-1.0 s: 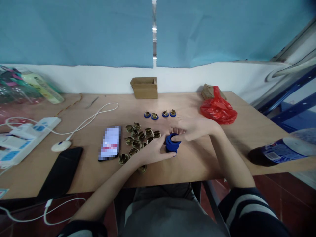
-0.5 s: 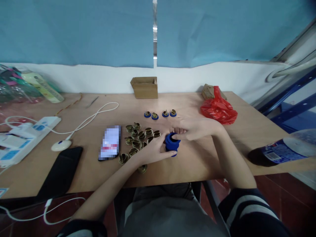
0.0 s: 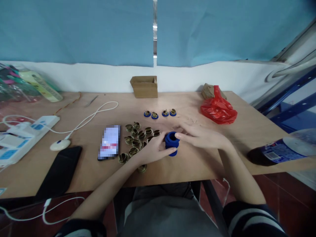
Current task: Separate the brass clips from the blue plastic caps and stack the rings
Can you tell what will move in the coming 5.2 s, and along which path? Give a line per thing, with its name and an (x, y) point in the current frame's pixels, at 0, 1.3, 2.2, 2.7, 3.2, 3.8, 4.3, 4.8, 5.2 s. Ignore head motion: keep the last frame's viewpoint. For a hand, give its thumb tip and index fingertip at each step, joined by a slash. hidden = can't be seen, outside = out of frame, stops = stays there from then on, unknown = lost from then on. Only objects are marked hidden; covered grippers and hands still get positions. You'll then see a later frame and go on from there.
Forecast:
left hand: (175, 149)/(175, 133) (172, 151)/(176, 137) (173, 149)/(174, 142) (175, 151)/(178, 136) (174, 151)/(176, 131) (174, 151)/(170, 124) (176, 154)/(171, 123) (176, 154)/(172, 125) (176, 155)/(174, 127)

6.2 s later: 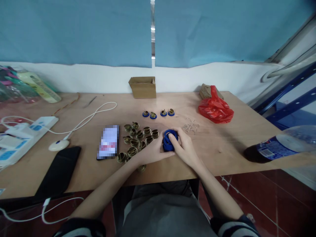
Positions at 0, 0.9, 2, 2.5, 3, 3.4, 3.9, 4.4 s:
right hand: (170, 135)/(167, 131) (168, 142)/(167, 134) (167, 144)/(165, 133) (166, 145)/(165, 131) (168, 140)/(168, 129) (171, 143)/(168, 133) (172, 146)/(169, 135) (175, 142)/(169, 134)

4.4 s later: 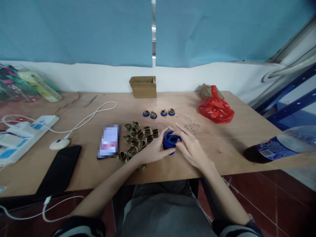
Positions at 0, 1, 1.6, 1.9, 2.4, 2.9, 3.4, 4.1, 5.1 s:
left hand: (174, 150)/(172, 126) (174, 149)/(175, 132) (174, 149)/(173, 132) (175, 150)/(174, 133) (174, 151)/(173, 131) (174, 149)/(173, 132) (174, 152)/(173, 133) (172, 147)/(174, 134) (172, 148)/(172, 138)
right hand: (175, 141)/(169, 134) (172, 146)/(169, 135) (170, 145)/(168, 133) (170, 145)/(168, 133) (167, 148)/(168, 131) (171, 145)/(168, 134) (174, 144)/(173, 135) (176, 143)/(175, 137) (172, 147)/(172, 139)

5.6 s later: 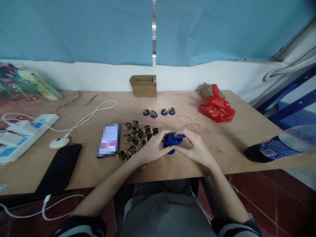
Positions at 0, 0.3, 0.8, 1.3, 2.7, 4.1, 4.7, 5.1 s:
right hand: (172, 146)/(174, 138) (172, 146)/(174, 137) (172, 144)/(175, 138) (172, 143)/(174, 138) (168, 144)/(169, 131) stops

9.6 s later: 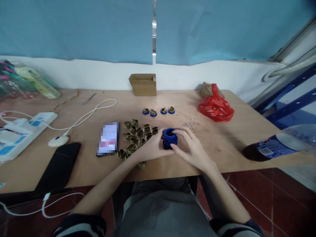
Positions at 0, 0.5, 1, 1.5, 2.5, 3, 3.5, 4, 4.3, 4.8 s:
left hand: (175, 150)/(173, 131) (174, 149)/(172, 133) (172, 148)/(173, 133) (172, 146)/(172, 133) (173, 150)/(173, 135) (172, 149)/(171, 137) (171, 145)/(170, 135) (172, 145)/(170, 135) (172, 145)/(171, 136) (173, 149)/(171, 140)

